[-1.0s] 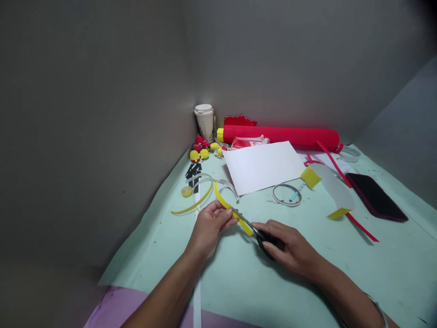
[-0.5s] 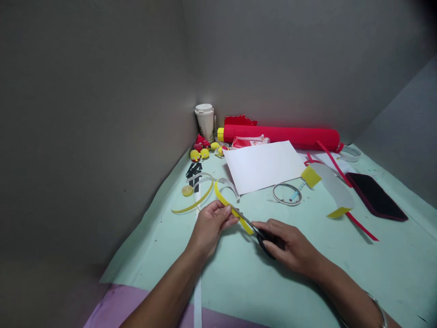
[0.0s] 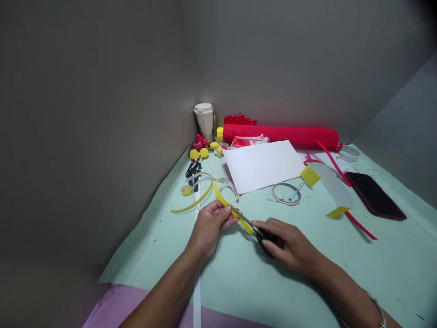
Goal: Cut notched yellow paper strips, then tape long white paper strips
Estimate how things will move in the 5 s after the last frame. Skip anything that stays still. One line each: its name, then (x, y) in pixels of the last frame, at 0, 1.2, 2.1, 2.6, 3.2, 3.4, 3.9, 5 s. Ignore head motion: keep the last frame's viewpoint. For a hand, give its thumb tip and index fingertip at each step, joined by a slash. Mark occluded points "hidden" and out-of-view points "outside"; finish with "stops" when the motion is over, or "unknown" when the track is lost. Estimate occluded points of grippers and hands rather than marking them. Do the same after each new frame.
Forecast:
left hand: (235, 207)/(233, 207) (237, 210)/(237, 207) stops

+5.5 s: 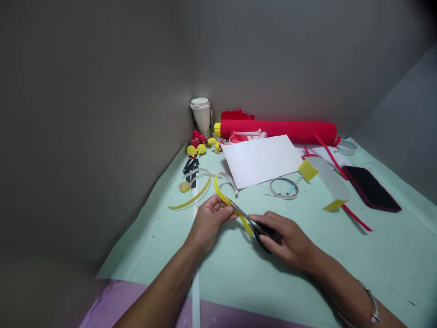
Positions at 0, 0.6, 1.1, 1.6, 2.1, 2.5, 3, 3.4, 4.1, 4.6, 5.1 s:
black-handled scissors: (250, 220) (250, 221) (251, 220) (251, 220) (250, 220) (250, 221) (261, 211) (250, 224) (250, 221) (249, 220) (255, 214)
right hand: (261, 238)/(249, 219) (261, 238)/(249, 219) (263, 237)/(250, 218) (261, 238)/(249, 219) (260, 238)/(248, 219) (261, 237)/(248, 220) (265, 223)/(256, 208) (260, 239)/(247, 221) (259, 239)/(248, 218) (259, 238)/(247, 219) (263, 228)/(252, 211)

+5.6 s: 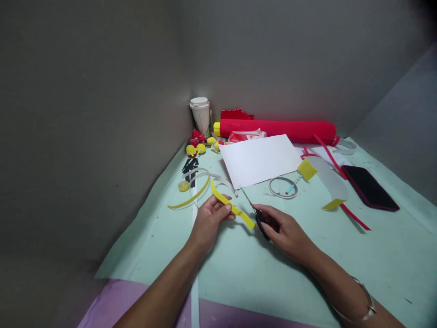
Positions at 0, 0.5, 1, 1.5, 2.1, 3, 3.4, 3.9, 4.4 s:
black-handled scissors: (255, 211) (260, 203) (258, 205) (259, 206) (264, 207) stops
notched yellow paper strip: (223, 199) (224, 199) (227, 199) (231, 202) (249, 211) (270, 218) (270, 210) (274, 206) (275, 206)
left hand: (233, 206)/(231, 200) (235, 208)/(233, 200) (235, 209)/(236, 202) (241, 214)/(242, 208) (259, 235)/(264, 235) (267, 242)/(265, 243) (255, 224)/(252, 229) (250, 225)/(248, 227) (247, 230)/(251, 224)
right hand: (263, 225)/(252, 207) (265, 218)/(262, 200) (266, 216)/(262, 199) (266, 217)/(265, 208) (259, 221)/(250, 217) (274, 203)/(265, 202) (282, 193)/(272, 193) (292, 187)/(282, 186) (295, 185)/(287, 182)

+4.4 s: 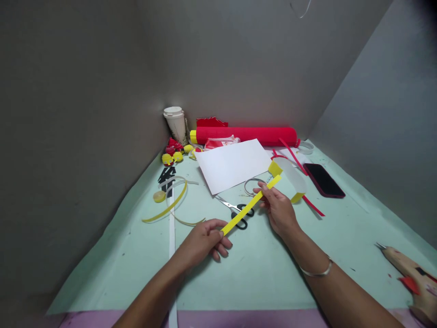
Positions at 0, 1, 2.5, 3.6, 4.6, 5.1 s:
notched yellow paper strip: (248, 208) (245, 219) (246, 218) (250, 209) (242, 200) (231, 195)
left hand: (223, 234)/(228, 228) (224, 254)/(221, 258) (222, 253)/(223, 254) (222, 228)/(222, 234) (210, 214)/(208, 215) (191, 201)/(190, 203)
right hand: (263, 186)/(258, 184) (271, 182)/(261, 183) (273, 182)/(268, 182) (279, 181)/(276, 184) (278, 181)/(276, 185) (275, 184)/(277, 185)

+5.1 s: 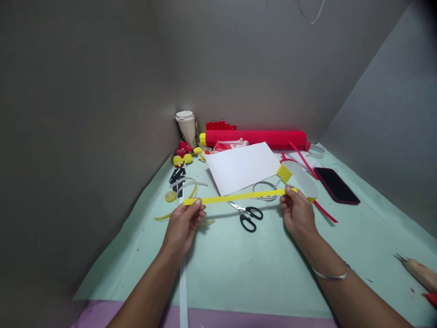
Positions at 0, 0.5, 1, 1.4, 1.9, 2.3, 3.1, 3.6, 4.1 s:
black-handled scissors: (244, 213) (244, 213) (244, 213) (244, 213) (244, 213) (244, 213) (242, 213) (242, 211) (239, 222)
notched yellow paper strip: (240, 197) (228, 200) (214, 220) (218, 212) (217, 218) (214, 216) (213, 214) (212, 211) (210, 208)
left hand: (202, 201)/(201, 203) (186, 200)/(186, 199) (176, 199)/(177, 195) (170, 195)/(180, 194) (224, 214)/(220, 208) (226, 220)/(221, 212) (221, 218)/(220, 215) (221, 216)/(222, 218) (217, 210)/(218, 216)
right hand: (285, 187)/(288, 188) (273, 195)/(275, 191) (254, 226)/(251, 223) (252, 229)/(249, 230) (244, 231)/(241, 230) (246, 223)/(244, 228) (249, 221)/(244, 212) (249, 218)/(246, 212) (245, 230)/(236, 219)

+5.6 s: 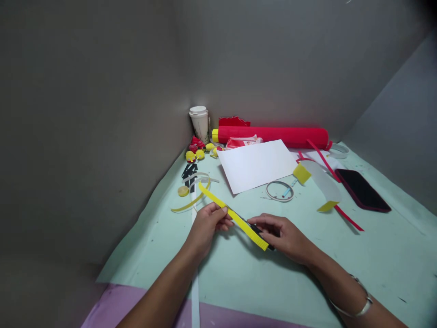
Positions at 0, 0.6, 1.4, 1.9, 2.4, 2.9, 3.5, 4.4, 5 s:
black-handled scissors: (251, 225) (250, 225) (250, 225) (249, 225) (250, 225) (250, 225) (251, 225) (250, 227) (253, 210)
right hand: (259, 236)/(247, 226) (259, 236)/(246, 226) (259, 236)/(247, 226) (260, 237)/(247, 225) (259, 236)/(247, 225) (259, 237)/(247, 225) (258, 236)/(247, 224) (255, 235)/(245, 225) (261, 220)/(252, 206)

